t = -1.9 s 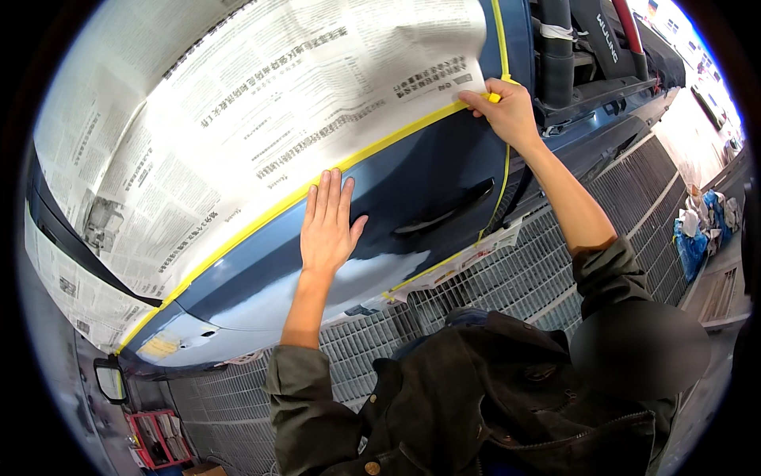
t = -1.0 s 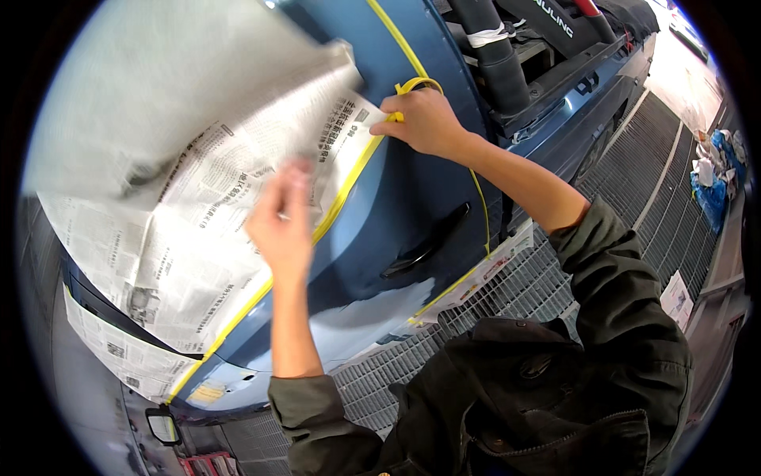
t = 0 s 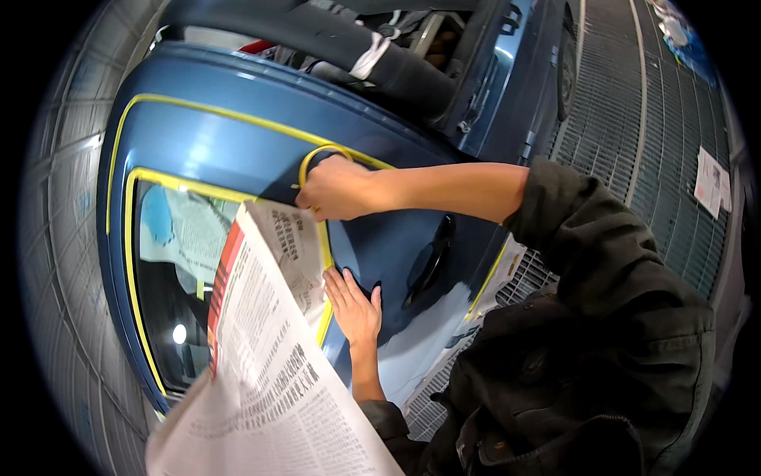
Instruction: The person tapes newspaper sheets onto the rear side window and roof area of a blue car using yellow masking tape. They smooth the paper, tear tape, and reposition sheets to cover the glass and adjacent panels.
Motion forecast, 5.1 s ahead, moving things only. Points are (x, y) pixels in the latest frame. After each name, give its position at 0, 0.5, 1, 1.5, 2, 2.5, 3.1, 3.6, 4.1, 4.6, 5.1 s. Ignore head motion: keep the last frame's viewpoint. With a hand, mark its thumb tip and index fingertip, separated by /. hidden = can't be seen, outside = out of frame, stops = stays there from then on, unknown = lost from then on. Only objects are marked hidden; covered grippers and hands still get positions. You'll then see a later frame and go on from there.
yellow masking tape roll: (325, 165) (299, 180) (295, 189) (299, 186) (310, 178) (360, 229) (355, 221) (345, 208) (340, 205) (351, 208) (373, 239)
large newspaper sheet: (274, 345) (272, 307) (210, 339) (204, 336) (253, 330) (249, 312) (256, 326) (253, 333) (266, 342) (263, 320) (226, 341)
left hand: (375, 287)/(343, 269) (366, 279)/(340, 257) (163, 314)/(173, 296) (340, 271)/(326, 248) (297, 230)/(281, 217) (296, 221)/(287, 224) (287, 222)/(284, 228) (285, 222)/(284, 229) (281, 224)/(280, 229) (238, 269)/(235, 265) (177, 337)/(176, 332)
right hand: (321, 217)/(316, 207) (302, 218)/(301, 213) (304, 224)/(301, 219) (308, 219)/(303, 215) (304, 219)/(290, 209) (337, 251)/(314, 229) (332, 247)/(307, 222) (324, 236)/(295, 211) (322, 235)/(292, 214) (333, 237)/(303, 212) (359, 265)/(330, 245)

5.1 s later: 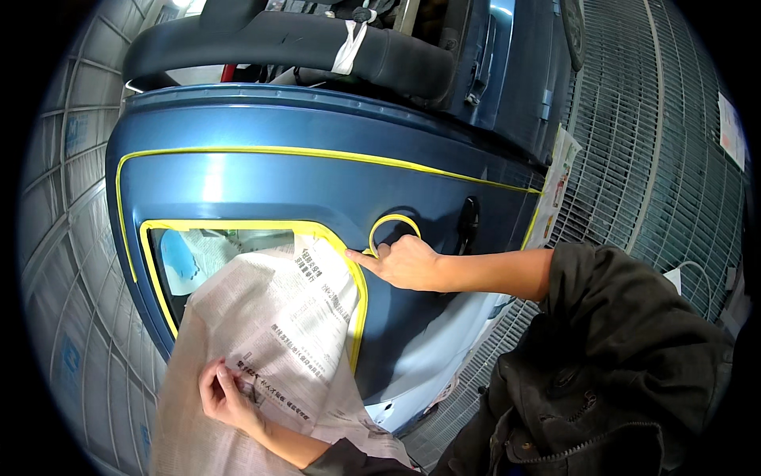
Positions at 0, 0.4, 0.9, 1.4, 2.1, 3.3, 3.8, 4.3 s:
yellow masking tape roll: (395, 236) (401, 258) (393, 283) (334, 266) (274, 200) (349, 198) (353, 186) (233, 202)
large newspaper sheet: (264, 363) (264, 381) (291, 373) (251, 375) (245, 349) (235, 354) (241, 355) (242, 356)
left hand: (219, 367)/(218, 362) (252, 446)/outside (241, 467)/(231, 470) (160, 373)/(152, 365) (156, 367)/(143, 360) (174, 294)/(151, 282) (189, 305)/(143, 273) (165, 365)/(175, 371)
right hand: (384, 264)/(352, 250) (394, 286)/(362, 267) (389, 315)/(370, 308) (311, 293)/(275, 292) (277, 252)/(274, 246) (315, 243)/(314, 232) (323, 230)/(326, 224) (239, 278)/(219, 247)

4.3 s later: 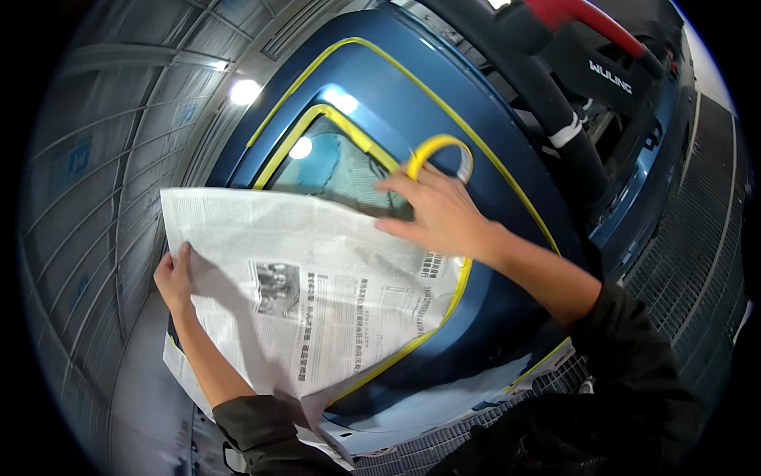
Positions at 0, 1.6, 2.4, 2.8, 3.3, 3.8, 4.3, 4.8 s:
yellow masking tape roll: (440, 161) (538, 130) (504, 264) (499, 250) (503, 246) (509, 240) (514, 242) (508, 238)
large newspaper sheet: (297, 297) (313, 237) (351, 281) (349, 259) (340, 237) (331, 233) stops
left hand: (184, 243)/(186, 258) (180, 258)/(167, 250) (396, 288)/(401, 274) (413, 213)/(406, 204) (310, 90)/(293, 63) (217, 92)/(219, 106) (238, 79)/(239, 93) (229, 68)/(228, 92)
right hand: (386, 225)/(387, 184) (442, 100)/(449, 97) (453, 263)/(456, 245) (436, 271)/(447, 241) (449, 251)/(452, 253) (459, 239)/(459, 245) (470, 231)/(465, 232) (480, 224)/(473, 226)

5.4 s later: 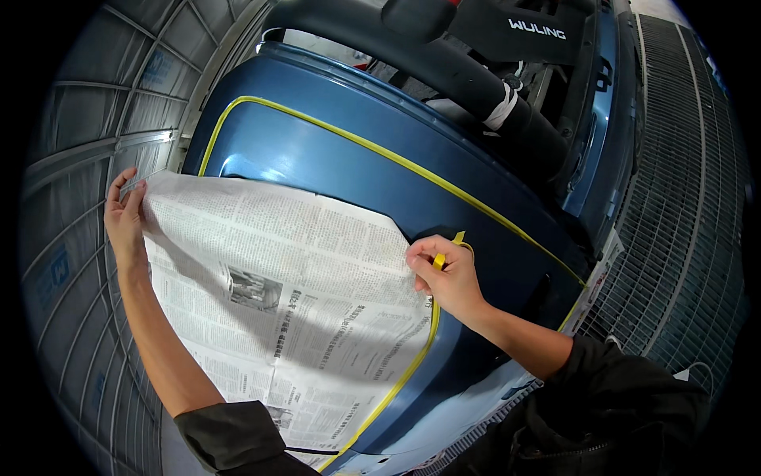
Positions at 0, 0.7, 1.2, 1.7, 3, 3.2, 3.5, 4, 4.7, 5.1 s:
yellow masking tape roll: (452, 253) (455, 253) (452, 239) (454, 238) (388, 226) (301, 230) (286, 234) (399, 273) (404, 275) (458, 285)
large newspaper sheet: (279, 307) (279, 334) (288, 308) (284, 315) (283, 296) (269, 308) (268, 308) (286, 306) stops
left hand: (140, 177)/(142, 171) (140, 221)/(141, 207) (186, 173)/(181, 170) (285, 233)/(264, 207) (283, 216)/(272, 216) (275, 229)/(272, 216) (274, 219)/(270, 213) (256, 185)/(253, 189) (271, 187)/(260, 206) (280, 187)/(266, 205)
right hand: (410, 259)/(408, 253) (406, 286)/(401, 270) (404, 264)/(424, 272) (404, 261)/(426, 271) (369, 257)/(360, 229) (312, 239)/(286, 192) (288, 247)/(268, 207) (378, 251)/(379, 267) (376, 242)/(376, 262) (438, 264)/(439, 280)

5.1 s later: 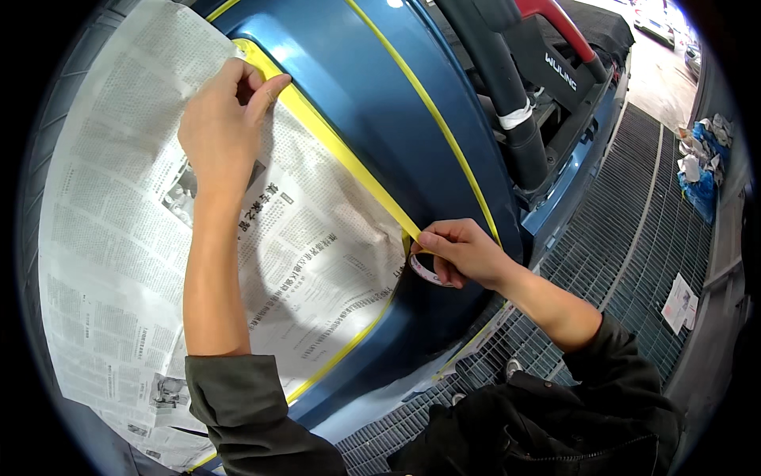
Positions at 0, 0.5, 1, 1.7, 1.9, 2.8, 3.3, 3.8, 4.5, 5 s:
yellow masking tape roll: (435, 262) (428, 267) (439, 263) (417, 270) (439, 286) (481, 278) (459, 268) (448, 284) hidden hidden
left hand: (286, 80)/(254, 96) (335, 145)/(289, 100) (351, 172)/(316, 118) (382, 203)/(363, 150) (387, 212)/(371, 153) (423, 285)/(394, 254) (427, 292)/(405, 263) (408, 316)/(409, 315) (368, 316)/(371, 330) (423, 307)/(393, 291)
right hand: (421, 234)/(412, 252) (405, 234)/(403, 252) (421, 234)/(413, 251) (414, 248)/(405, 254) (439, 265)/(430, 271) (481, 256)/(469, 263) (463, 272)/(445, 258) (452, 307)/(433, 286) (427, 227)/(433, 224) (425, 230)/(428, 227)

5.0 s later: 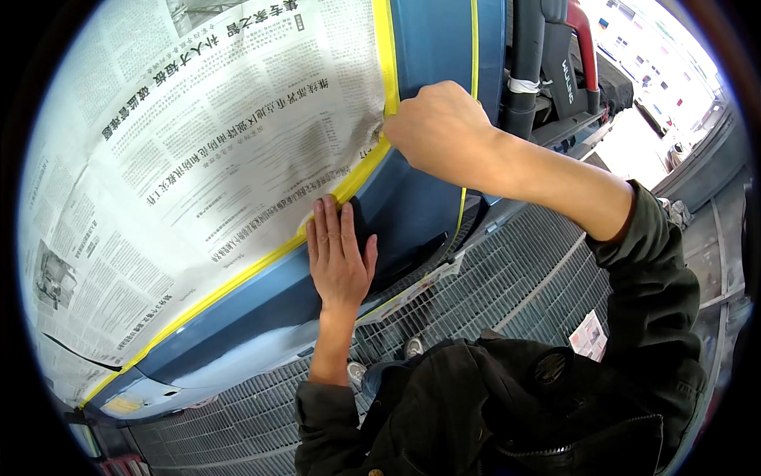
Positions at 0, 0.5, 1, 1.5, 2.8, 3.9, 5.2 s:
yellow masking tape roll: hidden hidden hidden (433, 96) (502, 194) (479, 205) outside
large newspaper sheet: (196, 155) (196, 155) (196, 155) (196, 155) (196, 155) (196, 155) (119, 70)
left hand: (372, 234)/(348, 202) (409, 205)/(389, 167) (421, 193)/(399, 157) (428, 186)/(402, 152) (402, 203)/(389, 165) (465, 92)/(431, 30) unknown
right hand: (415, 139)/(420, 137) (425, 139)/(427, 136) (412, 132)/(412, 127) (430, 89)/(435, 87) (517, 184)/(503, 181) (491, 197)/(481, 194) unknown

